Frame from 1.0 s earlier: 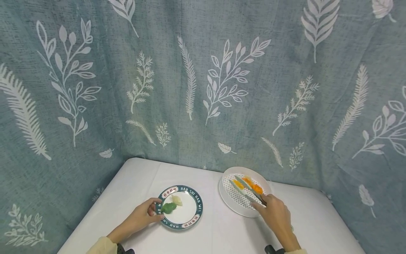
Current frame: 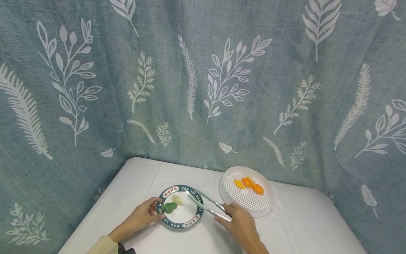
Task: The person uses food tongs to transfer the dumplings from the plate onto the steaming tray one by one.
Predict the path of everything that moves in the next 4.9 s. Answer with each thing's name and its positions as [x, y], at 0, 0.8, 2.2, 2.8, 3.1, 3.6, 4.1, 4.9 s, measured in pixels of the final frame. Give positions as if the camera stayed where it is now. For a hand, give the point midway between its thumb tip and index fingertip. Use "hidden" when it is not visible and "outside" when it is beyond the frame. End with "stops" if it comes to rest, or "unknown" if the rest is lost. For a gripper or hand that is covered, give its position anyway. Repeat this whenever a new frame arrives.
metal tongs with green tips: [209, 206] [196, 208] [193, 207] [205, 203] [215, 200] [232, 198] [247, 200] [264, 202]
pale cream dumpling: [178, 200] [178, 200] [177, 198] [187, 191] [197, 186] [214, 183] [230, 182] [249, 189]
right hand: [222, 209] [209, 213] [207, 211] [216, 208] [227, 205] [243, 204] [257, 205] [273, 212]

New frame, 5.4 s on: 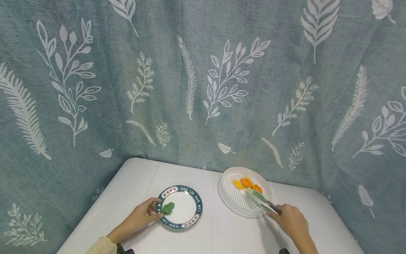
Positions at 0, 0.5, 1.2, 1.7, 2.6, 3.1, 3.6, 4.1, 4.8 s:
metal tongs with green tips: [263, 202] [261, 197] [213, 209] [199, 210] [192, 214] [191, 214] [198, 212] [213, 207] [242, 201]
green dumpling: [168, 208] [168, 208] [168, 208] [168, 208] [168, 210] [167, 210] [174, 206] [190, 198] [219, 187]
right hand: [273, 214] [269, 204] [226, 213] [213, 210] [206, 214] [205, 213] [210, 213] [225, 209] [252, 204]

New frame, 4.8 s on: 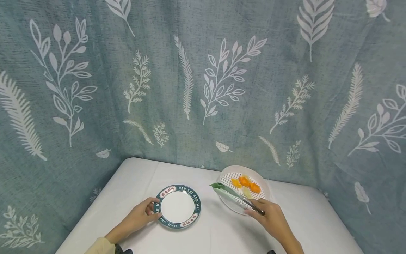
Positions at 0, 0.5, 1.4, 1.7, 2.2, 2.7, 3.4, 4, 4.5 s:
metal tongs with green tips: [240, 200] [254, 202] [254, 200] [256, 199] [257, 199] [250, 205] [222, 218] [213, 224] hidden
green dumpling: [217, 186] [234, 188] [237, 190] stops
right hand: [250, 203] [264, 206] [266, 209] [265, 205] [266, 204] [257, 209] [234, 221] [225, 227] unknown

